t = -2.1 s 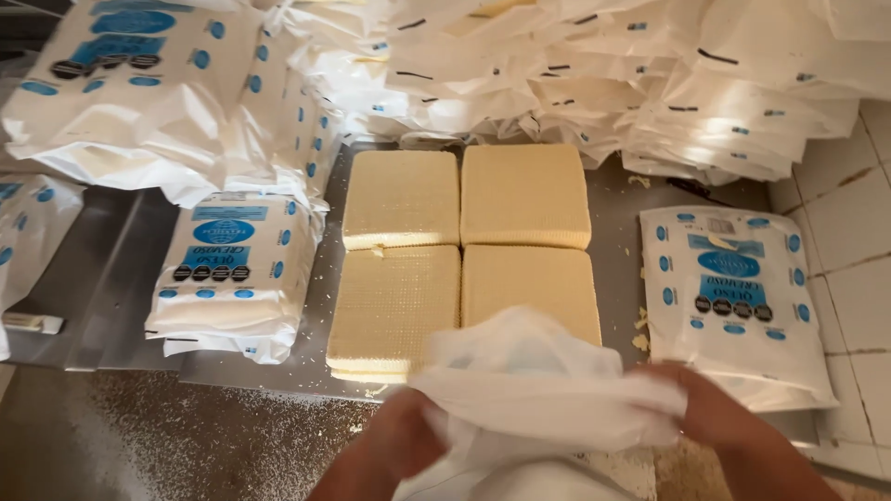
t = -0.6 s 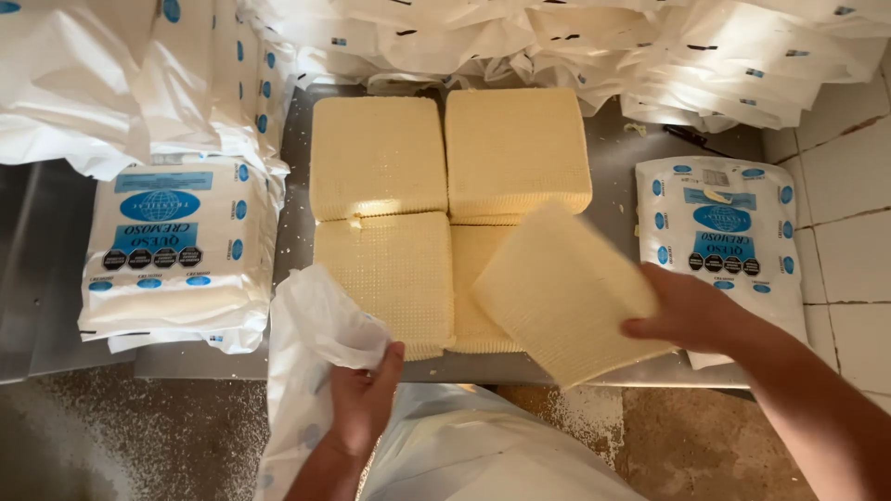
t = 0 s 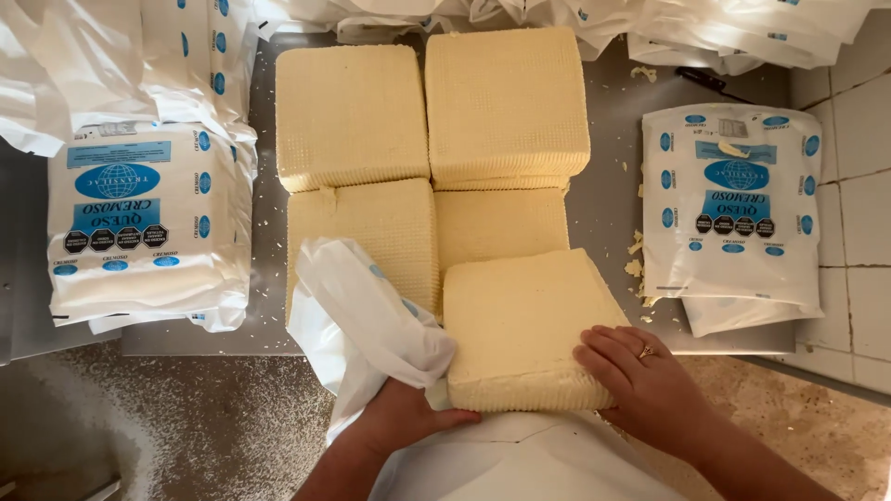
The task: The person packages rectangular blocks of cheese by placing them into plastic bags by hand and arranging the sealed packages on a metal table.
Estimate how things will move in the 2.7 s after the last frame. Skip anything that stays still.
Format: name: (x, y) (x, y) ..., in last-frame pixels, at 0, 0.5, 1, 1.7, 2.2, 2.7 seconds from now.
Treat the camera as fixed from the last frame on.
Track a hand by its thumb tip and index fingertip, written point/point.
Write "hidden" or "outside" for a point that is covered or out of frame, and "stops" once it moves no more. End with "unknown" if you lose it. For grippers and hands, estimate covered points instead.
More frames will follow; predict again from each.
pale yellow cheese block: (526, 331) (538, 331) (538, 331) (562, 343) (554, 393) (522, 322)
white printed plastic bag: (362, 323) (366, 326) (371, 316) (394, 289) (566, 289) (552, 256)
left hand: (477, 420)/(448, 342) (472, 419)/(445, 351) (475, 421)/(451, 354) (465, 419)/(469, 367) (474, 402)/(441, 370) (461, 299)/(438, 300)
right hand: (601, 402)/(579, 352) (642, 355)/(624, 300) (541, 305)/(548, 288) (501, 239)/(494, 255) (680, 351)/(670, 358) (638, 315)/(647, 304)

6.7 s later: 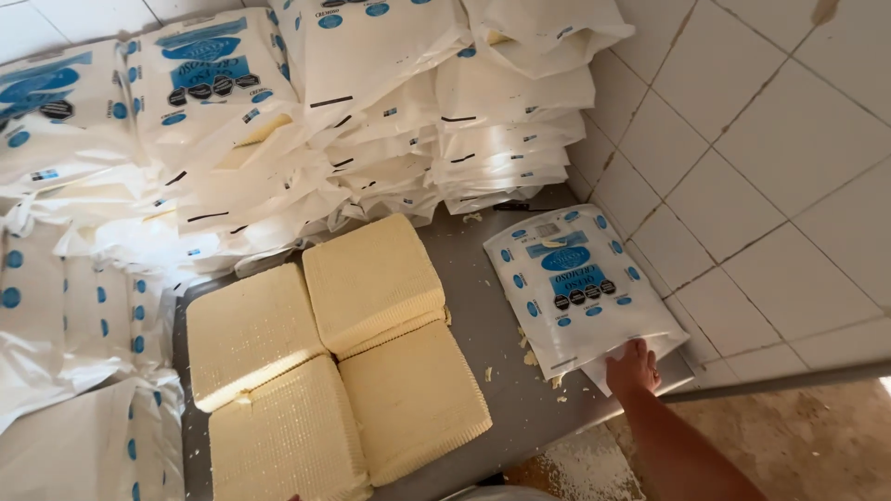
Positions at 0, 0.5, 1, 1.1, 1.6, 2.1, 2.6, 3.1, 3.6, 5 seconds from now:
white printed plastic bag: (613, 369) (615, 339) (608, 376) (579, 393) (500, 366) (492, 379) (516, 416) (518, 432) (486, 369) outside
right hand: (606, 357)/(624, 339) (612, 336)/(623, 330) (563, 322)/(552, 295) (527, 356)/(508, 319) (601, 236)/(599, 244) (568, 267)/(565, 250) (517, 388)/(531, 379) (527, 399)/(497, 365) (580, 356)/(582, 360) (348, 420)/(351, 455)

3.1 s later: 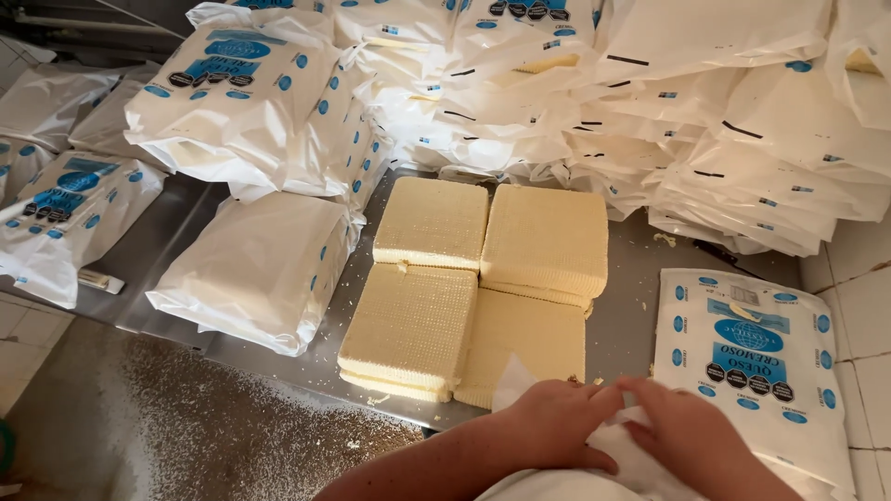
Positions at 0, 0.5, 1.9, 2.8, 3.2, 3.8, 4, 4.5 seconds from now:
pale yellow cheese block: (409, 324) (409, 324) (389, 316) (491, 317) (491, 373) (514, 387) stops
white printed plastic bag: (613, 452) (613, 381) (211, 369) (267, 345) (349, 371) (368, 379) stops
left hand: (612, 469)/(606, 406) (502, 382)/(497, 365) (192, 423)/(173, 406) (321, 392)/(319, 384) (442, 443)/(440, 408) (462, 462)/(458, 428) (459, 463)/(455, 431) (446, 444)/(443, 415)
right hand: (636, 434)/(624, 385) (717, 437)/(718, 443) (459, 338)/(442, 366) (563, 381)/(564, 317) (550, 461)/(550, 421) (586, 491)/(581, 422) (559, 480)/(548, 413) (632, 409)/(620, 400)

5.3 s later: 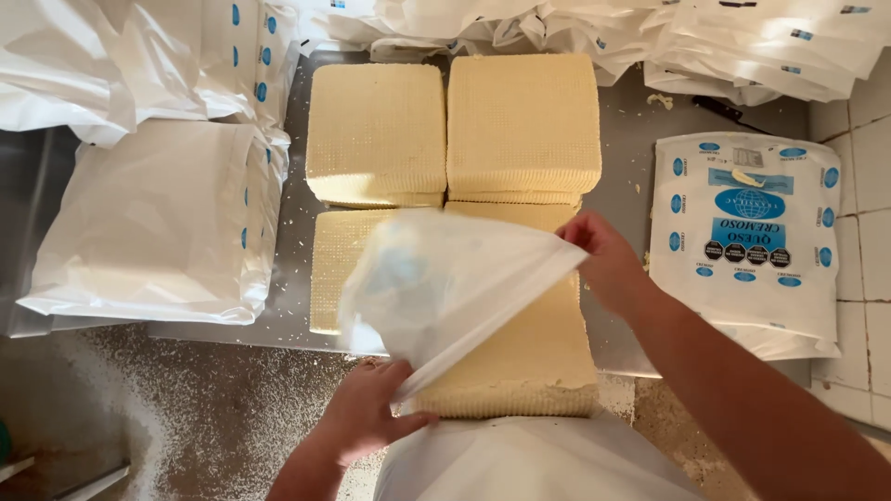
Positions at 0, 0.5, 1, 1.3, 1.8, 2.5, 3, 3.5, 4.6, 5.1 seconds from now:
pale yellow cheese block: (518, 351) (510, 384) (511, 272) hidden hidden hidden hidden hidden hidden hidden
white printed plastic bag: (445, 289) (516, 315) (520, 221) (516, 206) (508, 203) (515, 244) (495, 251) (121, 276) (182, 211) (182, 211)
left hand: (434, 415)/(410, 393) (440, 398)/(424, 366) (433, 264)/(408, 250) (424, 310)/(423, 289) (482, 243)/(429, 194) (461, 274)/(424, 221) (454, 292)/(427, 249) (134, 261)/(127, 252) (339, 303)/(300, 270) (404, 360)/(387, 319)
right hand: (569, 269)/(570, 252) (603, 395)/(609, 382) (593, 259)/(606, 242) (575, 296)/(577, 292) (553, 235)/(572, 188) (559, 260)/(556, 213) (542, 277)/(577, 231) (300, 263)/(305, 264) (711, 322)/(712, 322) (742, 316)/(736, 319)

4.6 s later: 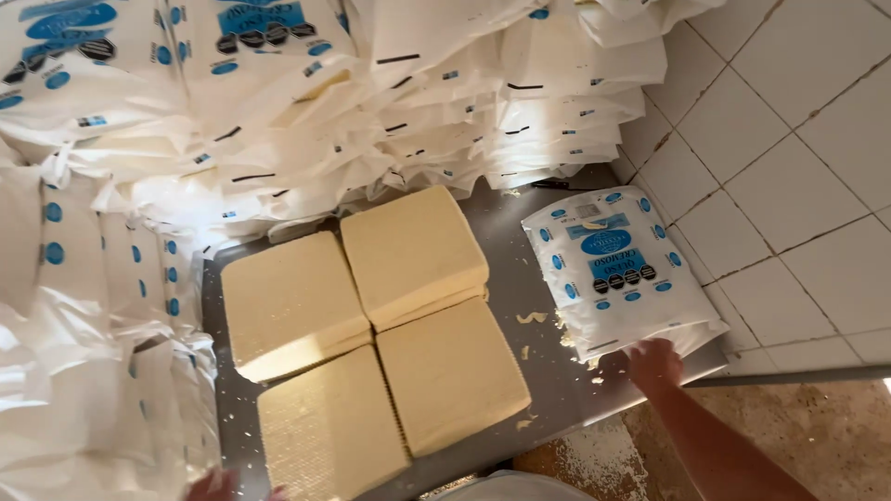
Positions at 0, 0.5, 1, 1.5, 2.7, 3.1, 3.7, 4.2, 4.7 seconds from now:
white printed plastic bag: (661, 345) (666, 343) (664, 343) (650, 318) (681, 318) (587, 387) (560, 418) (535, 423) (522, 401)
left hand: (303, 482)/(252, 466) outside/(358, 477) (422, 491)/(403, 449) (427, 498)/(419, 463) (470, 465)/(464, 444) (544, 431)/(537, 401) (357, 462)/(436, 421) (451, 431)/(449, 426) (493, 432)/(480, 414)
right hand: (633, 345)/(635, 345) (651, 330)/(650, 334) (644, 340)/(646, 335) (665, 334)/(668, 333) (640, 332)/(655, 344) (620, 406)/(625, 402) (645, 287)/(658, 307) (613, 307)/(620, 281) (553, 366)/(552, 355)

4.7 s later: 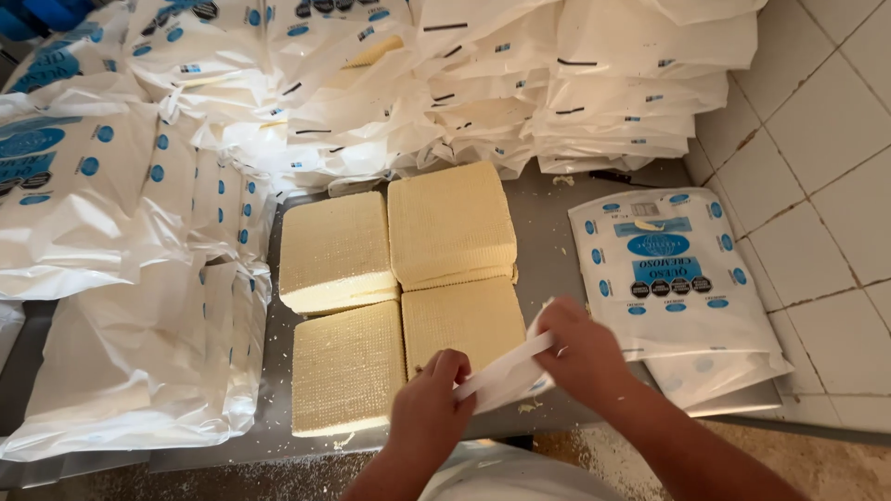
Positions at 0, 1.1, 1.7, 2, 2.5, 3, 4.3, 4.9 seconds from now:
pale yellow cheese block: (464, 323) (464, 323) (436, 330) (440, 330) (417, 329) (428, 310) (445, 306) (462, 332)
white printed plastic bag: (504, 376) (255, 408) (241, 416) (277, 400) (308, 393) (324, 364) (326, 357) (350, 370)
left hand: (473, 399)/(464, 379) (303, 460)/(280, 442) (317, 422)/(305, 400) (354, 414)/(335, 392) (417, 404)/(377, 379) (428, 350)/(403, 332) (432, 356)/(410, 320) (453, 403)/(438, 353)
right hand: (547, 352)/(547, 341) (522, 353)/(523, 360) (509, 381)/(509, 365) (528, 383)/(543, 358) (530, 363)/(500, 318) (502, 355)/(490, 338) (554, 457)/(545, 449) (535, 376)/(526, 309)

